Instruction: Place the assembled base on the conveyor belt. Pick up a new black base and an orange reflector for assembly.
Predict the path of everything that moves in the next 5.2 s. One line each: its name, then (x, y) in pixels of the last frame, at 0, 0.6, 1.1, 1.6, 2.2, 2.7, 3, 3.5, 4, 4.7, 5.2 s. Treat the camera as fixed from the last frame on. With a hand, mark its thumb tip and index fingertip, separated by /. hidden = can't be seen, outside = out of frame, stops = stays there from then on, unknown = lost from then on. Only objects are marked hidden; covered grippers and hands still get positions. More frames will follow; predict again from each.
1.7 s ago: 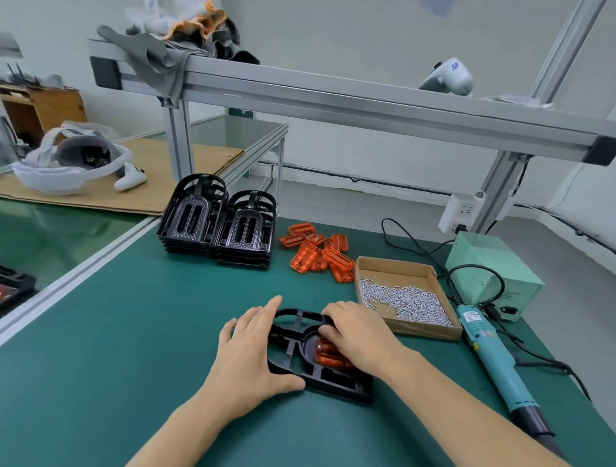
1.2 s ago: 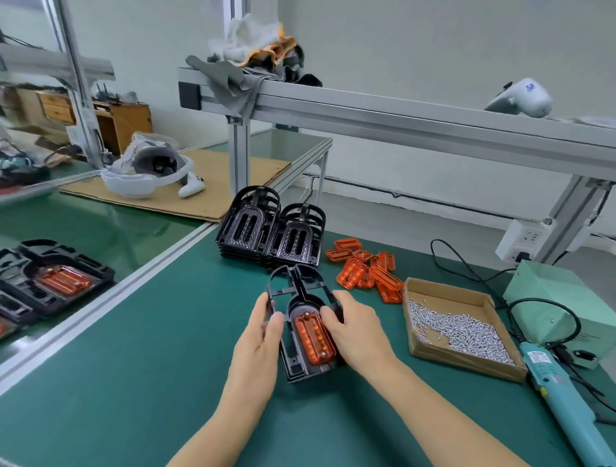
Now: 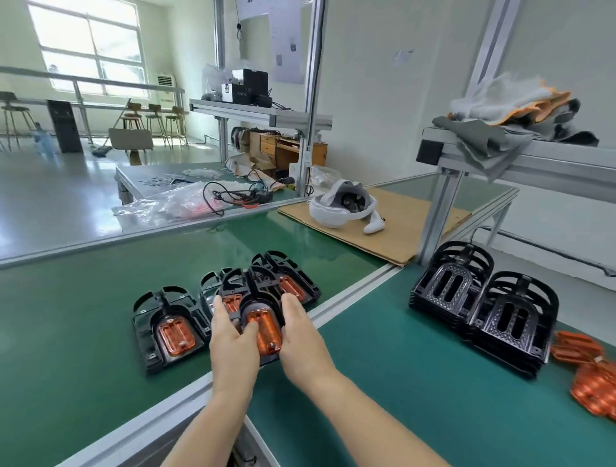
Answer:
black base with orange reflector: (258, 320) (235, 299) (233, 294) (234, 298) (234, 298) (234, 298) (234, 298) hidden hidden hidden hidden
black plastic base: (452, 279) (452, 279) (452, 279) (452, 279) (452, 279) (452, 279) (452, 279) (458, 278) (527, 301) outside outside
left hand: (252, 320)/(217, 288) (223, 295)/(193, 275) (220, 303)/(190, 278) (220, 303)/(195, 279) (297, 300)/(283, 269) (435, 331)/(423, 296) (483, 312)/(440, 265) (481, 306)/(426, 257) (552, 335)/(480, 272) outside outside
right hand: (282, 327)/(276, 302) (256, 319)/(247, 281) (253, 325)/(243, 289) (255, 323)/(252, 280) (343, 329)/(346, 299) (481, 344)/(492, 313) (546, 341)/(566, 314) (486, 334)/(483, 302) (554, 339)/(557, 317) outside outside

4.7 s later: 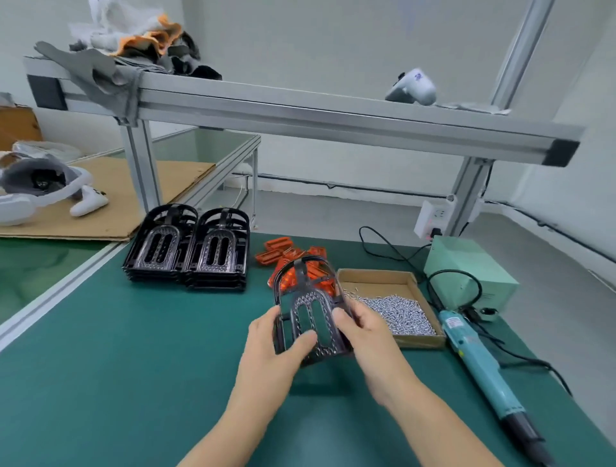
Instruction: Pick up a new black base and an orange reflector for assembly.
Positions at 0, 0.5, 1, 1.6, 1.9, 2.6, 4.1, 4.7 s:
black plastic base: (311, 313) (293, 349) (297, 380) (301, 388) (301, 387) (307, 390) (302, 390) (310, 394)
orange reflector: (316, 274) (316, 274) (316, 274) (316, 274) (314, 271) (331, 326) (324, 377) (323, 387)
left hand: (313, 330)/(292, 302) (261, 294)/(284, 318) (282, 352)/(270, 330) (279, 353)/(269, 329) (280, 352)/(272, 329) (316, 351)/(307, 299) (284, 346)/(297, 333) (296, 355)/(303, 337)
right hand: (333, 312)/(321, 300) (333, 373)/(303, 348) (299, 422)/(297, 388) (315, 278)/(322, 256) (314, 278)/(320, 259) (327, 353)/(328, 306) (332, 391)/(335, 366) (325, 396)/(323, 358)

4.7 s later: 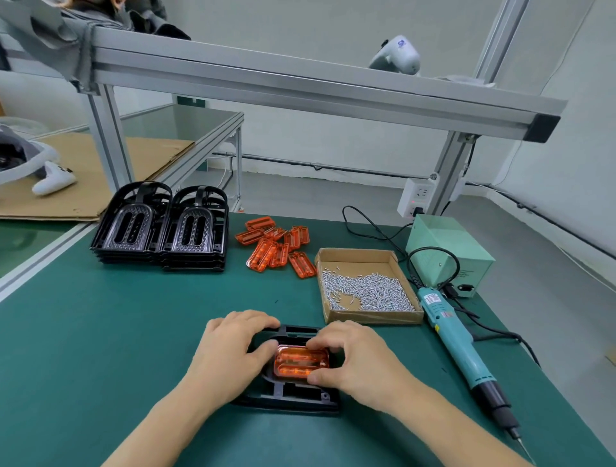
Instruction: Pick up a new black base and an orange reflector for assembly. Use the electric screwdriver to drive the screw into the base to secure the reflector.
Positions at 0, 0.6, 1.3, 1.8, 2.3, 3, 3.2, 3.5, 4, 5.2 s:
teal electric screwdriver: (463, 352) (463, 352) (467, 349) (493, 311) (505, 263) (478, 239) (474, 239) (473, 236) (467, 242) (357, 268)
small silver screw: hidden hidden hidden hidden hidden (331, 302) (324, 301) (321, 300) (320, 302) (318, 359)
left hand: (274, 333)/(281, 315) (284, 346)/(284, 312) (323, 290)/(328, 280) (355, 296)/(353, 297) (349, 284)/(351, 288) (328, 306)/(330, 299) (319, 306)/(326, 298) (318, 307)/(326, 299) (320, 310)/(324, 299) (318, 408)/(326, 361)
right hand: (302, 371)/(301, 335) (314, 361)/(315, 342) (437, 342)/(455, 323) (451, 311)/(449, 300) (463, 249)/(477, 248) (448, 218)/(464, 222) (447, 217)/(461, 221) (439, 214)/(455, 219) (431, 220)/(449, 222) (337, 269)/(347, 264)

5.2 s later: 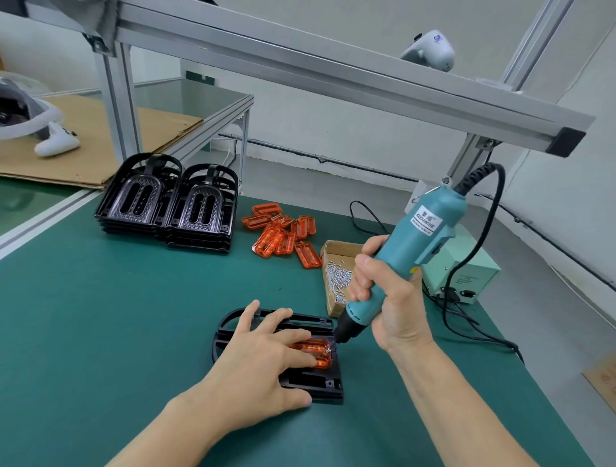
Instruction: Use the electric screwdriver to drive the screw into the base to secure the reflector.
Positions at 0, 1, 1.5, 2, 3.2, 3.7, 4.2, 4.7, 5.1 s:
teal electric screwdriver: (402, 260) (385, 259) (386, 262) (402, 241) (514, 290) (508, 290) (530, 288) (503, 268) (495, 269)
left hand: (319, 397)/(328, 352) (318, 395)/(326, 353) (319, 393)/(328, 353) (318, 394)/(325, 353) (342, 280)/(342, 281) (348, 281)/(347, 287) (361, 273)/(360, 278) (329, 310)/(331, 298) (328, 319)/(332, 306)
right hand: (353, 261)/(366, 257) (338, 269)/(350, 264) (340, 284)/(334, 265) (352, 263)/(358, 248) (469, 266)/(482, 268) (460, 270)/(477, 270) (484, 265)/(502, 266) (485, 237)/(499, 246) (481, 237)/(493, 243)

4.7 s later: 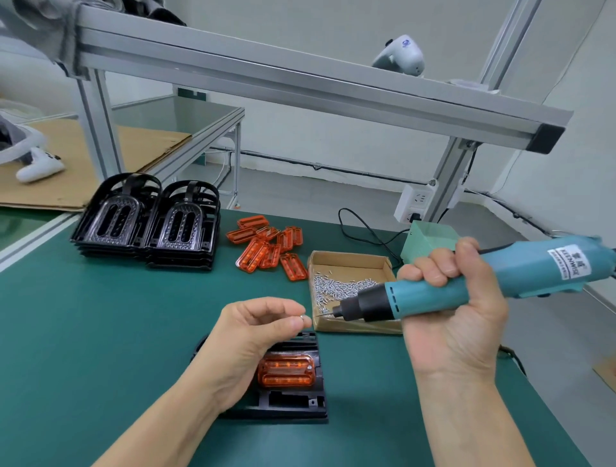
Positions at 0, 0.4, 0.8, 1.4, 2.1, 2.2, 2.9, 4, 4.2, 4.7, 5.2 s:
teal electric screwdriver: (475, 278) (463, 284) (462, 285) (448, 294) (425, 292) (421, 290) (399, 281) (281, 279) (254, 278) (260, 280) (254, 281)
small silver screw: (305, 319) (301, 327) (299, 330) (299, 334) (284, 324) (285, 325) (273, 331) (248, 367) stops
left hand: (302, 330)/(304, 317) (298, 341)/(304, 325) (295, 344)/(301, 328) (294, 345)/(299, 330) (283, 329)/(287, 331) (280, 329)/(286, 331) (272, 343)/(274, 313) (277, 404)/(265, 317) (276, 403)/(265, 319) (272, 412)/(264, 323) (271, 413)/(263, 323)
right hand: (455, 246)/(470, 254) (448, 248)/(462, 253) (434, 250)/(456, 252) (423, 260)/(442, 262) (409, 257)/(424, 263) (405, 258)/(421, 261) (385, 252)/(400, 254) (277, 273)/(288, 265) (260, 280)/(265, 270) (264, 275)/(271, 269) (258, 285)/(264, 276)

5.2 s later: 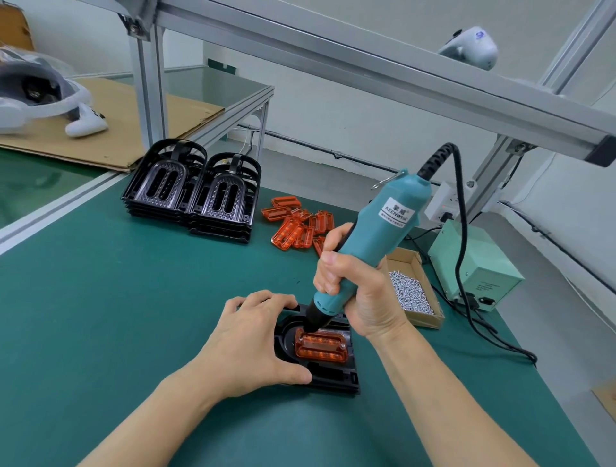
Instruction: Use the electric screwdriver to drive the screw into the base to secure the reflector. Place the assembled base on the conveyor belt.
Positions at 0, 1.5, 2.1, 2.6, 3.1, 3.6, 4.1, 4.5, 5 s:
black plastic base: (303, 348) (303, 348) (303, 348) (303, 348) (305, 345) (304, 346) (286, 314) (284, 298) (244, 305)
orange reflector: (321, 345) (321, 345) (321, 345) (321, 345) (322, 345) (321, 345) (310, 321) (304, 310) (252, 315)
teal electric screwdriver: (370, 248) (516, 380) (497, 376) (521, 378) stops
left hand: (312, 380)/(303, 298) (309, 378)/(300, 297) (311, 381)/(299, 296) (310, 381)/(299, 296) (300, 392)/(291, 287) (297, 395)/(289, 289) (278, 347)/(250, 261) (274, 313)/(242, 276) (209, 286)/(183, 261)
right hand: (319, 259)/(326, 251) (474, 340)/(508, 364) (457, 338)/(489, 346) (372, 329)/(391, 271) (313, 390)/(324, 283) (306, 396)/(316, 294) (287, 365)/(316, 273) (269, 340)/(322, 267) (269, 298)/(277, 270)

